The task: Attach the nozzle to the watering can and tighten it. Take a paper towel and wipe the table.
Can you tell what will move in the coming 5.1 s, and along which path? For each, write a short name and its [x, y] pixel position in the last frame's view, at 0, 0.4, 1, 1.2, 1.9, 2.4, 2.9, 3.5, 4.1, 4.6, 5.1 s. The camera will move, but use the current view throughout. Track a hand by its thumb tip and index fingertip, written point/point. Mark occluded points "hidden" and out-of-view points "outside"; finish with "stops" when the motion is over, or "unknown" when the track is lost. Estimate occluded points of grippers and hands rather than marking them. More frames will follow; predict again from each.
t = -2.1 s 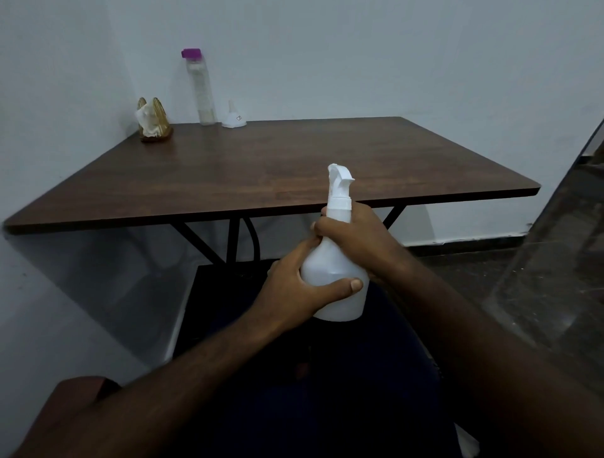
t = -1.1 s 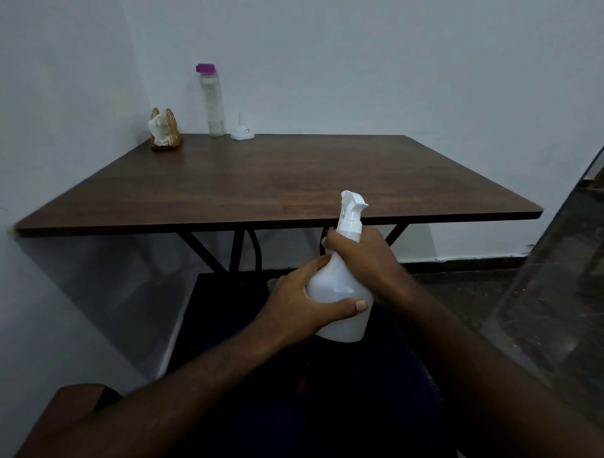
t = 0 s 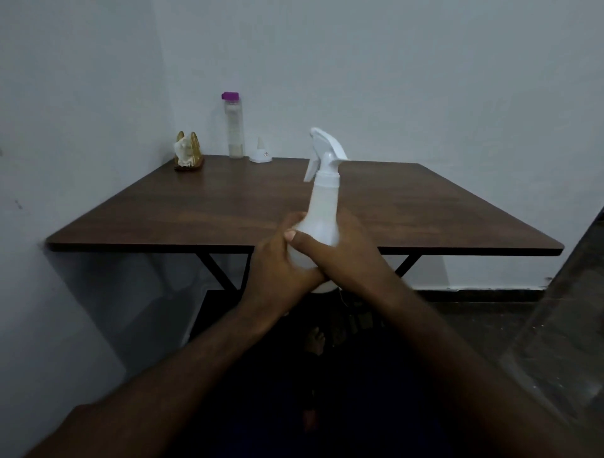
white spray bottle: [319, 225] [276, 188] [271, 189] [269, 186] [275, 145] [296, 128] [292, 134] [289, 135] [295, 135] [301, 136] [302, 136]
left hand: [338, 262]/[314, 216] [296, 222]/[265, 182] [281, 234]/[270, 195] [284, 230]/[267, 191] [290, 184]/[267, 158] [289, 163]/[268, 153] [281, 174]/[274, 167] [282, 173]/[275, 160] stops
right hand: [288, 229]/[309, 214] [256, 204]/[280, 182] [266, 221]/[281, 189] [266, 218]/[267, 199] [262, 174]/[265, 157] [286, 143]/[293, 140] [284, 148]/[299, 137] [281, 149]/[294, 138] [288, 148]/[301, 138] [293, 149]/[305, 139] [292, 151]/[308, 138]

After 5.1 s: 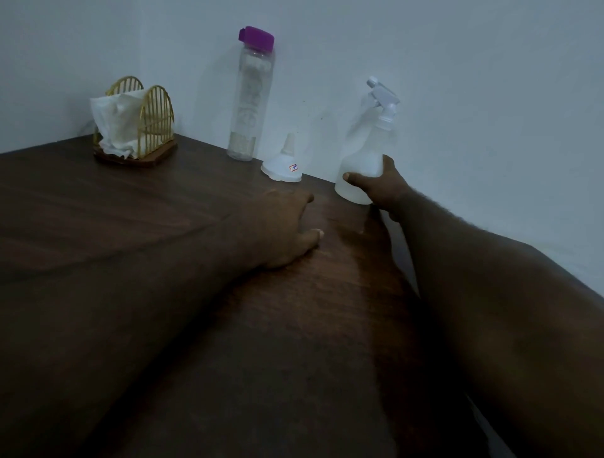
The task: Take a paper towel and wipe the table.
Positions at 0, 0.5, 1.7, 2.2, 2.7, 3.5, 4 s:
white paper towel: hidden hidden hidden [125, 123] [125, 116] [163, 104] [446, 228]
left hand: [325, 226]/[315, 186] [324, 226]/[313, 182] [110, 143]/[91, 110] [111, 137]/[112, 107] [114, 149]/[112, 110] [52, 98]/[77, 124] [390, 126]/[384, 154]
right hand: [345, 174]/[375, 158] [340, 185]/[382, 172] [111, 119]/[131, 126] [115, 107]/[141, 119] [149, 108]/[153, 124] outside/[189, 4] [558, 44]/[465, 87]

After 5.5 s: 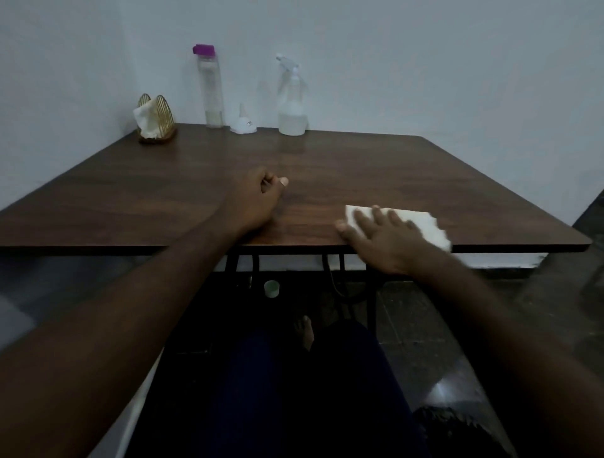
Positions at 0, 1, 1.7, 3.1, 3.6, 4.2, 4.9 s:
white paper towel: [398, 227] [385, 188] [304, 185] [324, 152] [320, 145] [319, 138] hidden
left hand: [286, 176]/[280, 189] [288, 154]/[287, 172] [280, 137]/[277, 154] [267, 127]/[271, 144] [266, 130]/[274, 135] [285, 133]/[284, 143] [284, 133]/[283, 144]
right hand: [340, 225]/[351, 207] [355, 187]/[361, 178] [275, 199]/[273, 184] [305, 153]/[307, 148] [296, 147]/[305, 143] [297, 140]/[309, 149] unknown

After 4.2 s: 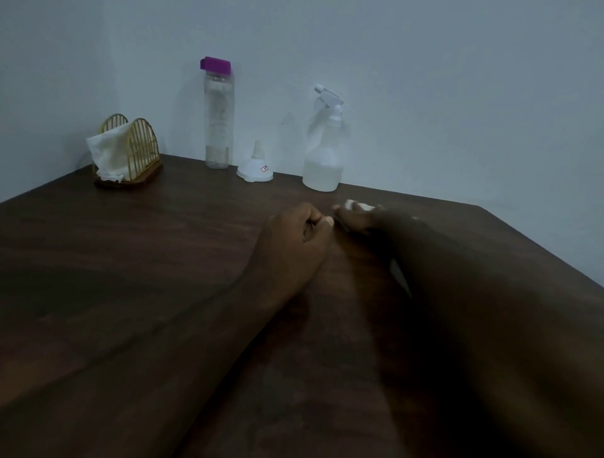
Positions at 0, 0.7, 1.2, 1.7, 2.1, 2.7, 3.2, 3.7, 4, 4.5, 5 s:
white paper towel: [363, 208] hidden hidden [381, 219] [373, 256] [496, 262] [367, 206] [472, 246] [578, 351] outside [374, 438]
left hand: [328, 214]/[325, 229] [327, 213]/[322, 230] [321, 211]/[322, 227] [319, 206]/[320, 223] [328, 216]/[327, 233] [337, 224]/[335, 240] [331, 225]/[333, 241] [327, 226]/[333, 242] [345, 228]/[339, 242] [331, 249]/[323, 265] [276, 224]/[286, 246]

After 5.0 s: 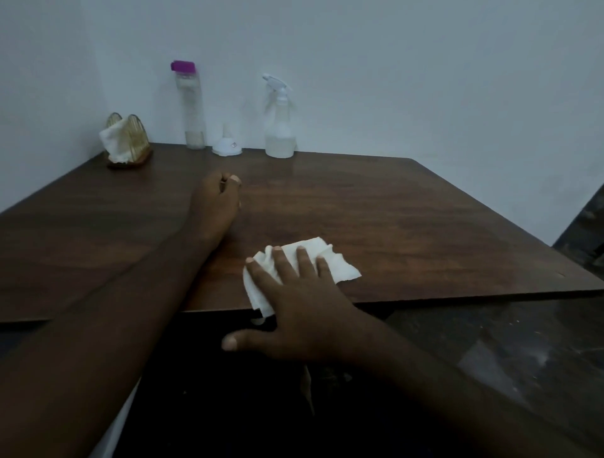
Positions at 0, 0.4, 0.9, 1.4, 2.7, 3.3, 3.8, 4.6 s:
white paper towel: [295, 272] [305, 276] [332, 256] [249, 249] [296, 281] [564, 370] outside outside
left hand: [234, 174]/[242, 186] [236, 179]/[244, 191] [241, 180]/[247, 193] [221, 172]/[228, 180] [269, 211]/[271, 215] [553, 383]/[509, 359] [519, 444]/outside outside
right hand: [230, 339]/[248, 255] [302, 257]/[282, 263] [347, 203]/[351, 202] [229, 259]/[223, 232] [274, 332]/[274, 263] outside/[554, 345] outside outside

